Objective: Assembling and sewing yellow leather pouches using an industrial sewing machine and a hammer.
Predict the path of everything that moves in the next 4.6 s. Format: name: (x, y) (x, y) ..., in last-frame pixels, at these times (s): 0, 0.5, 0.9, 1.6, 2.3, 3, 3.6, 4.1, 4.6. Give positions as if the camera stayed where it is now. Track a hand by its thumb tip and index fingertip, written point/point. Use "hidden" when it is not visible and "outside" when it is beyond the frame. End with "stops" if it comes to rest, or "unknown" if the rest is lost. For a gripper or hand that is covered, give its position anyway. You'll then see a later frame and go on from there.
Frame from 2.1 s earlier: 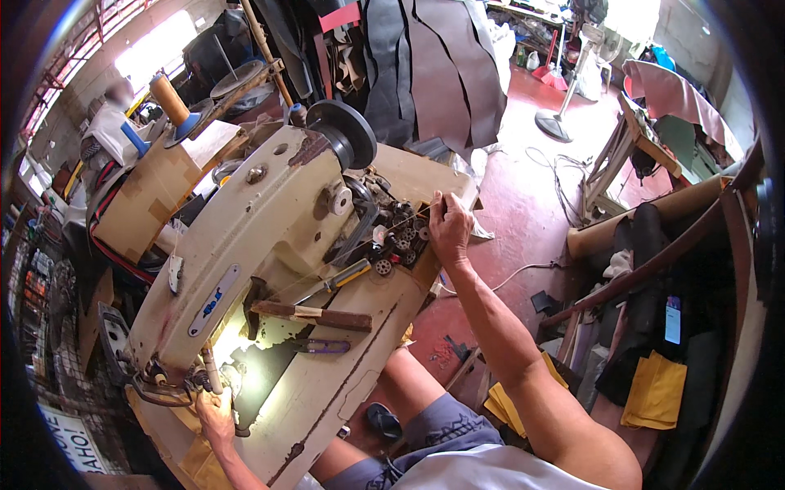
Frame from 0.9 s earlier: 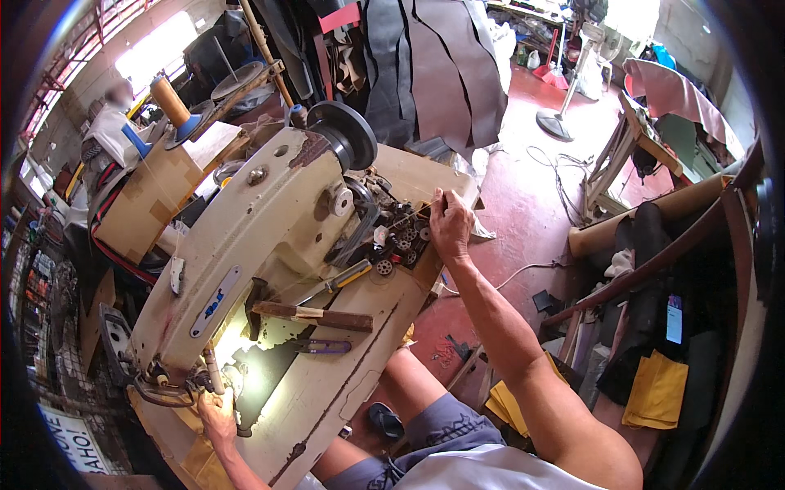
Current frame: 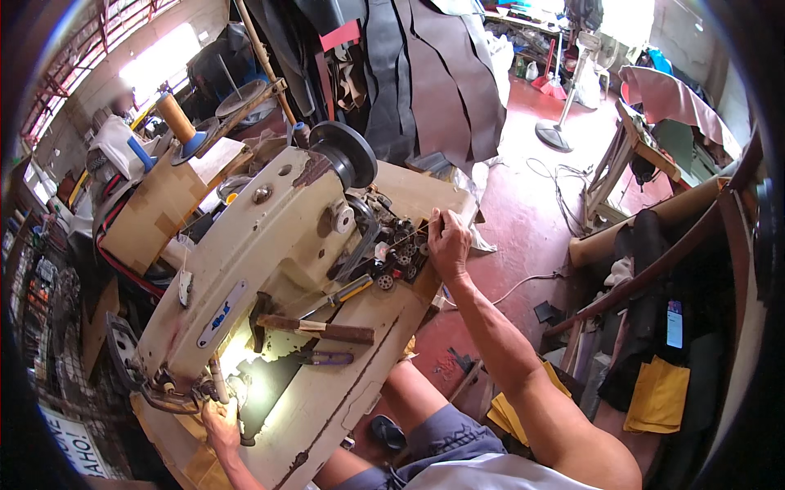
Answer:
yellow sewing thread: (367, 258) (364, 259) (362, 259) (354, 245) (346, 243) (345, 244) (344, 246) (345, 243) (350, 247)

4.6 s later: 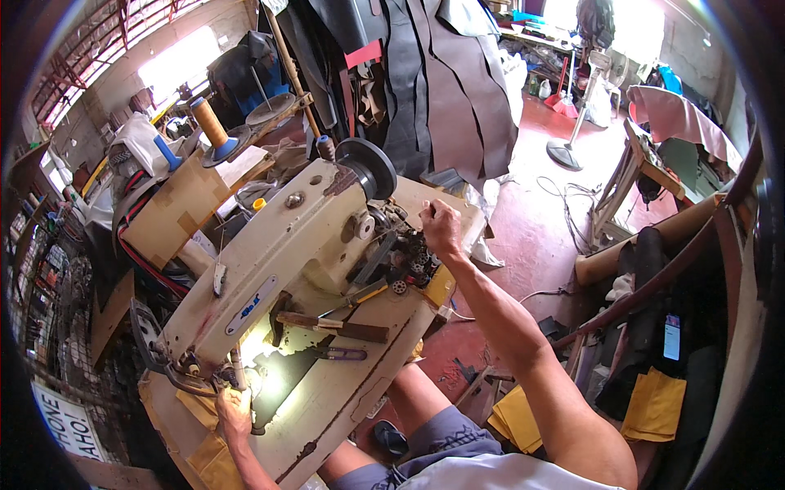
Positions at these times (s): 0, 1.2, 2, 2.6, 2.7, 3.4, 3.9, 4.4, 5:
left hand: (251, 390)/(242, 399) (242, 395)/(237, 395) (240, 396)/(235, 393) stops
right hand: (425, 202)/(429, 211) (440, 221)/(446, 233) stops

